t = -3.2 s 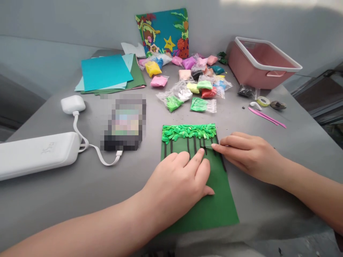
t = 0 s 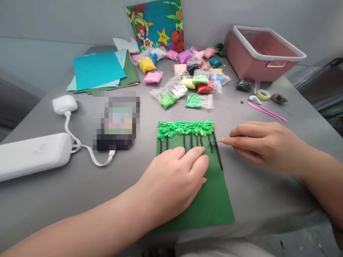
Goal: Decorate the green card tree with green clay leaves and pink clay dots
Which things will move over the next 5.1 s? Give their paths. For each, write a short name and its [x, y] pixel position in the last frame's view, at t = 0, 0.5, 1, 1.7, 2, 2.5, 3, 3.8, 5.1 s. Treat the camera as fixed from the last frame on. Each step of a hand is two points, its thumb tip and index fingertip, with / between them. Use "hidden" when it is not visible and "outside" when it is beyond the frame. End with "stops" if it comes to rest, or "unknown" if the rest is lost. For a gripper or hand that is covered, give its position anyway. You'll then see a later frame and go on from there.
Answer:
green card with clay trees: [210, 178] [210, 178] [210, 178] [210, 178] [210, 178] [210, 178] [210, 178] [200, 190] [207, 191]
blue craft knife: [218, 142] [219, 142] [218, 141] [217, 141] [217, 143] [219, 141] [221, 127] [245, 134] [245, 134]
left hand: [201, 174]/[202, 161] [202, 182]/[212, 160] [200, 177]/[210, 160] [200, 175]/[209, 162] [201, 174]/[210, 162] [201, 173]/[208, 164] [204, 172]/[204, 161] [184, 140]/[171, 122] [190, 156]/[192, 150]
right hand: [235, 145]/[224, 145] [235, 144]/[225, 144] [235, 144]/[223, 144] [234, 145]/[222, 144] [232, 147]/[221, 147] [237, 143]/[227, 144] [225, 143]/[220, 142] [210, 155]/[196, 138] [200, 145]/[201, 149]

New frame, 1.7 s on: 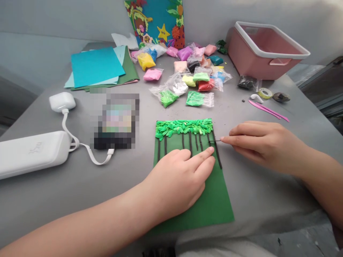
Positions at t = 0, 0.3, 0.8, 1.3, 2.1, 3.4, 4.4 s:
green card with clay trees: [210, 179] [210, 179] [210, 179] [210, 179] [200, 191] [207, 192] [207, 192]
blue craft knife: [218, 141] [218, 143] [220, 140] [222, 126] [247, 134] stops
left hand: [200, 174]/[209, 162] [201, 174]/[210, 161] [201, 173]/[209, 164] [204, 171]/[204, 161] [184, 139]/[171, 120] [190, 155]/[192, 149] [191, 158]/[193, 150]
right hand: [235, 144]/[222, 143] [233, 147]/[221, 146] [238, 143]/[228, 143] [226, 142]/[221, 141] [210, 155]/[196, 137] [200, 144]/[201, 149] [202, 144]/[202, 149]

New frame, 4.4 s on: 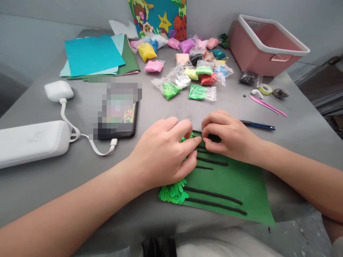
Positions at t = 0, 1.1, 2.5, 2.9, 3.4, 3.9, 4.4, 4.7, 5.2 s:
left hand: [195, 149]/[196, 142] [193, 150]/[195, 150] [193, 156]/[197, 152] [204, 166]/[197, 161] [204, 170]/[194, 164] [202, 168]/[195, 161] [197, 160]/[196, 156] stops
right hand: [206, 136]/[205, 141] [204, 145]/[205, 148] [213, 146]/[214, 150] [209, 149]/[209, 154] [211, 146]/[209, 152] [209, 146]/[208, 152] [209, 147]/[207, 151] [206, 153]/[204, 155] [205, 149]/[206, 153]

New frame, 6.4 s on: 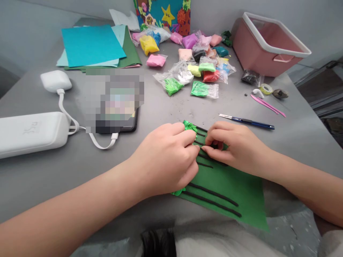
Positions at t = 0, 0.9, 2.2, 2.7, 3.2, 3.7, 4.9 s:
left hand: [195, 155]/[194, 153] [194, 157]/[196, 153] [180, 126]/[197, 121] [198, 134]/[200, 133] [201, 141]/[211, 136] [202, 147]/[210, 146] [195, 165]/[194, 133]
right hand: [206, 146]/[209, 149] [209, 145]/[208, 148] [246, 96]/[240, 98] [244, 95]/[239, 96] [254, 91]/[250, 95] [246, 99]/[238, 78] [212, 193]/[207, 153]

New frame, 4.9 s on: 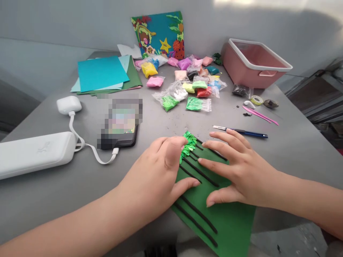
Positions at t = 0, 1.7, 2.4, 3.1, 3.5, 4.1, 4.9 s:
green card with clay trees: [210, 190] [209, 179] [209, 179] [209, 179] [209, 179] [206, 171] [196, 177]
small pink clay lump: hidden [105, 102] [94, 106] [90, 105] [97, 109] [90, 105] [183, 125]
left hand: [191, 177]/[188, 145] [127, 114]/[113, 102] [126, 126]/[110, 104] [121, 121]/[112, 114] [128, 128]/[105, 114] [104, 106]/[104, 108] [187, 116]/[188, 130]
right hand: [208, 205]/[202, 164] [216, 135]/[214, 119] [217, 133]/[214, 118] [220, 133]/[217, 118] [220, 132]/[217, 119] [204, 251]/[177, 193] [216, 111]/[223, 121]

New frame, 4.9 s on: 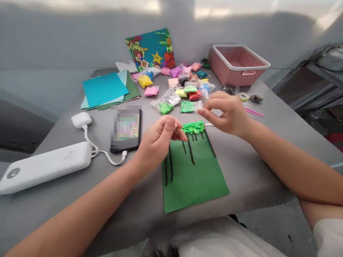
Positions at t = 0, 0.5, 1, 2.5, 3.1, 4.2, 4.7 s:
green card with clay trees: [192, 166] [192, 166] [190, 169] [183, 172] stops
blue craft knife: [210, 125] [210, 125] [210, 125] [222, 122] [225, 120] stops
pink plastic sculpting tool: [251, 113] [251, 113] [251, 113] hidden [214, 154] [219, 150] [221, 139]
small pink clay lump: [176, 126] hidden hidden hidden [185, 153] [190, 152] [171, 144]
left hand: [177, 118]/[180, 129] [193, 178]/[189, 150] [189, 175]/[185, 149] [184, 148]/[192, 144] [191, 153]/[195, 153] [191, 151]/[194, 154] [178, 134]/[175, 145]
right hand: [202, 111]/[209, 119] [214, 144]/[205, 150] [238, 103]/[238, 104] [224, 123]/[225, 122] [195, 153]/[187, 153] [201, 144]/[195, 146] [195, 141]/[200, 143]

